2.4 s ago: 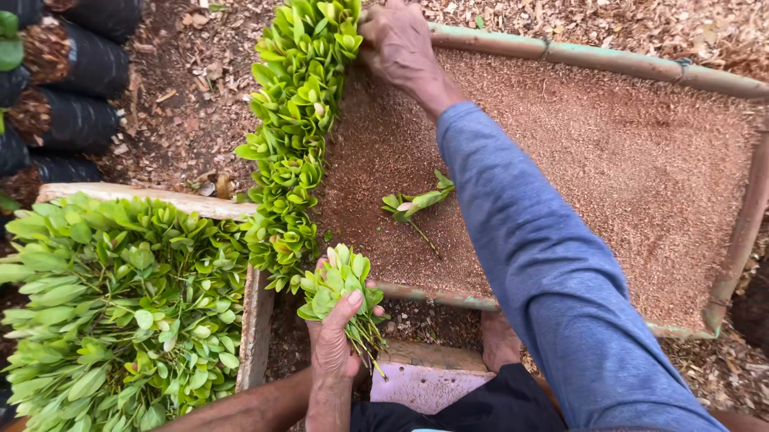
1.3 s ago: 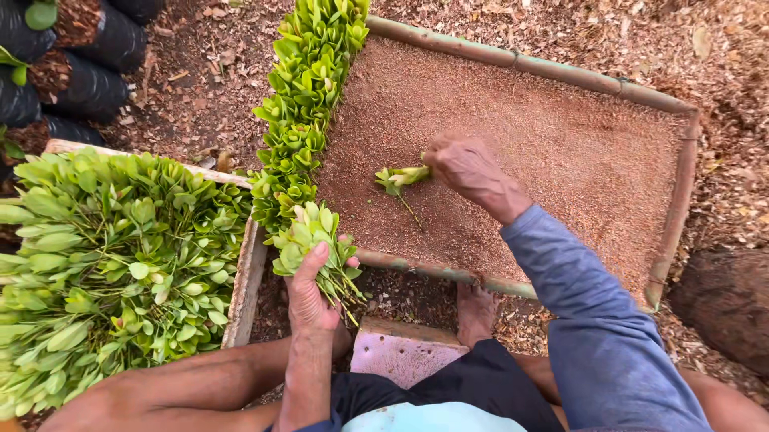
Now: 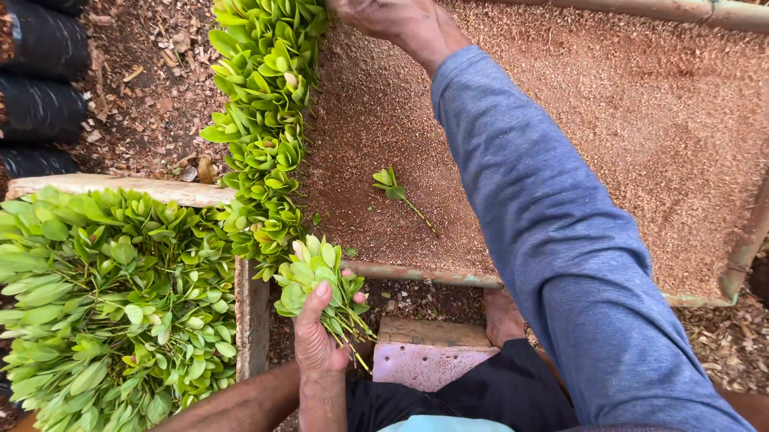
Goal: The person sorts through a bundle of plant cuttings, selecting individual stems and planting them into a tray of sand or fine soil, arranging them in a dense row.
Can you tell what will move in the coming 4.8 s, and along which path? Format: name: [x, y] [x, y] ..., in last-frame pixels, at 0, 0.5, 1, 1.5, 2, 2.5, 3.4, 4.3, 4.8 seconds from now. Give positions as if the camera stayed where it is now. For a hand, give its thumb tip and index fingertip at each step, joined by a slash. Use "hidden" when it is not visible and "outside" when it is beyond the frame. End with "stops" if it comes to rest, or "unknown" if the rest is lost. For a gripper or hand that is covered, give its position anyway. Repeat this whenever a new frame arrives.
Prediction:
bundle of leafy cuttings: [318, 286] [316, 285] [318, 289] [321, 291] [309, 289] [265, 310] [306, 289] [311, 294] [317, 291]
long-stemmed green cutting: [399, 194] [399, 194] [399, 194] [399, 194] [399, 194] [399, 194] outside outside outside
left hand: [326, 287]/[315, 258] [325, 287]/[313, 258] [325, 290]/[315, 261] [329, 292]/[312, 260] [318, 297]/[317, 266] [269, 305]/[255, 272] [317, 289]/[297, 257] [320, 294]/[300, 261] [325, 293]/[312, 262]

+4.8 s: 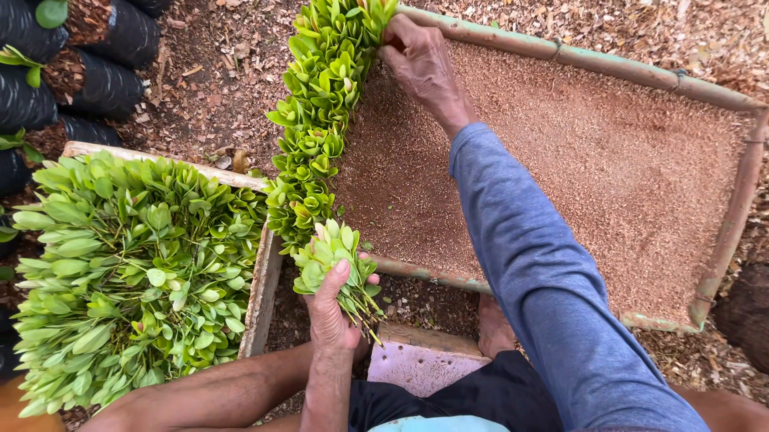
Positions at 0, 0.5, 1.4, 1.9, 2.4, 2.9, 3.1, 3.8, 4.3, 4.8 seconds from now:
bundle of leafy cuttings: [336, 264] [335, 266] [341, 264] [336, 265] [324, 254] [327, 258] [318, 256] [325, 265] stops
small green cutting: hidden hidden hidden hidden hidden hidden [365, 262] [371, 44] [370, 43] hidden
left hand: [346, 265]/[334, 240] [346, 265]/[332, 239] [353, 265]/[339, 239] [347, 263]/[338, 237] [339, 248]/[308, 227] [337, 251]/[322, 235] [333, 248]/[320, 233] [340, 265]/[318, 236] stops
right hand: [384, 46]/[383, 45] [382, 42]/[386, 46] [382, 39]/[385, 48] [388, 52]/[383, 53] [365, 248]/[363, 245] [376, 279]/[364, 269] [389, 257]/[374, 258] [378, 64]/[374, 64] [373, 67]/[374, 70] [381, 69]/[372, 73]

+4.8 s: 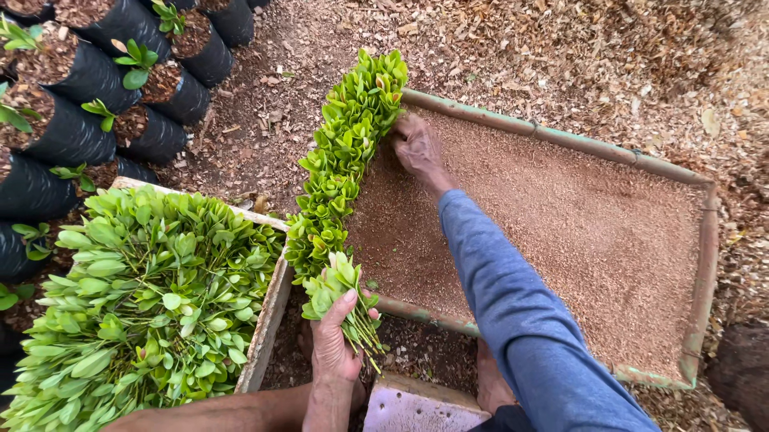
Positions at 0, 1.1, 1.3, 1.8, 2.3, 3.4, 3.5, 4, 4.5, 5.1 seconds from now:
bundle of leafy cuttings: [340, 295] [332, 287] [318, 294] [331, 292] [335, 290] [338, 288] [339, 288] [339, 287] [339, 283] [345, 288]
small green cutting: hidden hidden [405, 238] [398, 119] [392, 112] hidden hidden hidden hidden hidden
small green cutting: hidden hidden hidden hidden hidden hidden hidden [368, 265] [362, 278] [403, 122]
left hand: [354, 295]/[333, 267] [349, 278]/[321, 261] [334, 283]/[314, 266] [345, 286]/[326, 264] [348, 286]/[330, 262] [359, 285]/[331, 259] [364, 285]/[331, 256] [369, 280]/[336, 258] [362, 283]/[319, 261] [371, 288]/[333, 260]
right hand: [396, 134]/[388, 137] [371, 304]/[369, 298] [399, 276]/[399, 261] [396, 140]/[400, 148] [389, 134]/[393, 142] [372, 320]/[368, 312] [378, 316]/[373, 305] [388, 299]/[383, 296] [378, 295]/[374, 297] [392, 146]/[393, 146]

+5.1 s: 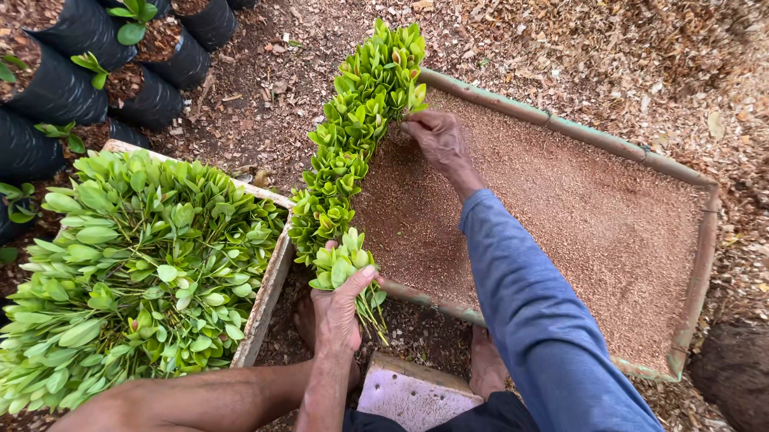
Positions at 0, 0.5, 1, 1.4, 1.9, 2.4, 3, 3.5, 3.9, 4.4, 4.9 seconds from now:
bundle of leafy cuttings: [346, 269] [346, 268] [346, 269] [351, 266] [329, 263] [328, 268] [336, 270] [337, 269] [337, 268] [327, 262] [321, 270]
small green cutting: hidden hidden hidden hidden hidden [430, 159] [407, 107] [401, 105] hidden hidden hidden
left hand: [373, 269]/[335, 240] [371, 271]/[336, 242] [371, 269]/[336, 244] [378, 270]/[343, 239] [350, 255]/[315, 234] [350, 261]/[317, 240] [358, 265]/[324, 241] [360, 265]/[326, 243] [361, 266]/[329, 241] [343, 258]/[320, 237] [342, 253]/[311, 239]
right hand: [402, 124]/[403, 125] [394, 122]/[396, 129] [393, 121]/[395, 124] [398, 121]/[396, 128] [381, 228]/[381, 225] [419, 189]/[419, 185] [394, 126]/[396, 125] [390, 126]/[390, 126] [389, 136]/[389, 138] [393, 144]/[393, 147] [399, 276]/[389, 269]

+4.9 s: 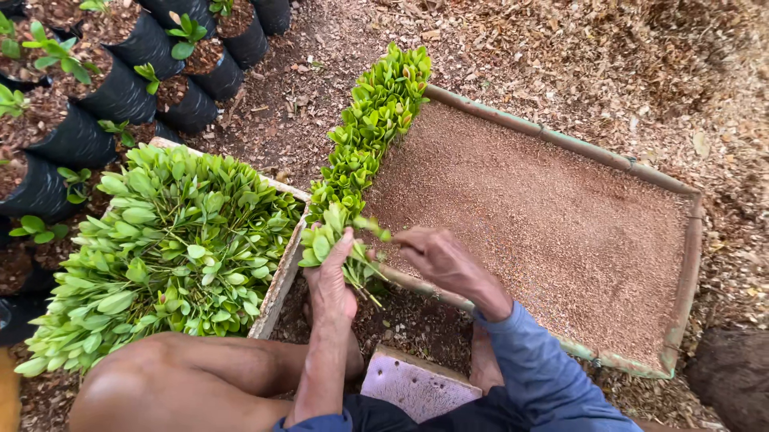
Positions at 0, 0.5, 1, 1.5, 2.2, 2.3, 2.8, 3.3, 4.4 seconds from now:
small green cutting: [374, 229] [406, 137] [395, 131] hidden hidden hidden hidden hidden hidden
small green cutting: hidden hidden hidden hidden hidden hidden [364, 249] [403, 132] hidden
left hand: [352, 227]/[324, 220] [358, 238]/[332, 224] [358, 240]/[332, 227] [363, 242]/[338, 227] [356, 235]/[326, 223] [356, 237]/[325, 225] [345, 230]/[311, 222] [354, 236]/[326, 228] [360, 240]/[337, 232]
right hand: [401, 253]/[392, 248] [402, 155]/[403, 152] [392, 150]/[395, 147] [397, 153]/[395, 153] [385, 267]/[378, 258] [383, 275]/[374, 265] [387, 259]/[380, 256] [398, 147]/[400, 151] [399, 151]/[394, 161]

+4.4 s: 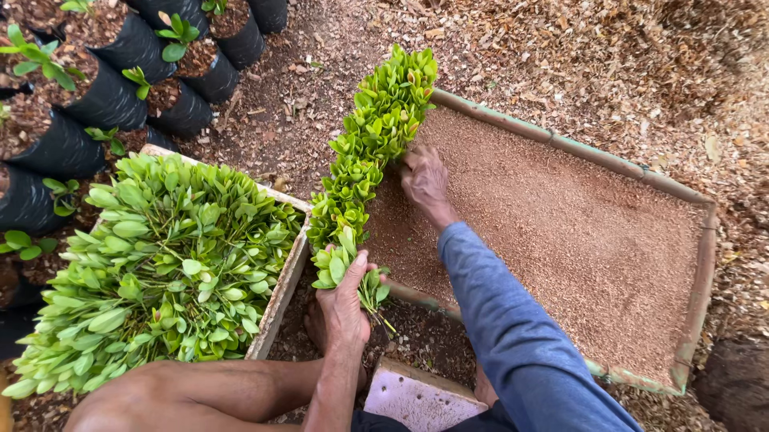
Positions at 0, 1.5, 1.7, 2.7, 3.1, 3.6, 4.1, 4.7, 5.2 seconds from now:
small green cutting: hidden hidden hidden hidden hidden hidden [421, 155] [400, 148] [389, 152]
left hand: [365, 258]/[340, 246] [349, 257]/[325, 247] [351, 258]/[328, 247] [360, 255]/[340, 244] [349, 252]/[339, 238] [363, 253]/[340, 236] stops
right hand: [405, 159]/[400, 169] [393, 166]/[398, 166] [395, 163]/[398, 163] [393, 172]/[396, 174] [396, 171]/[397, 175] [364, 276]/[362, 271] [412, 183]/[417, 171] [396, 168]/[395, 164] [393, 173]/[391, 172]

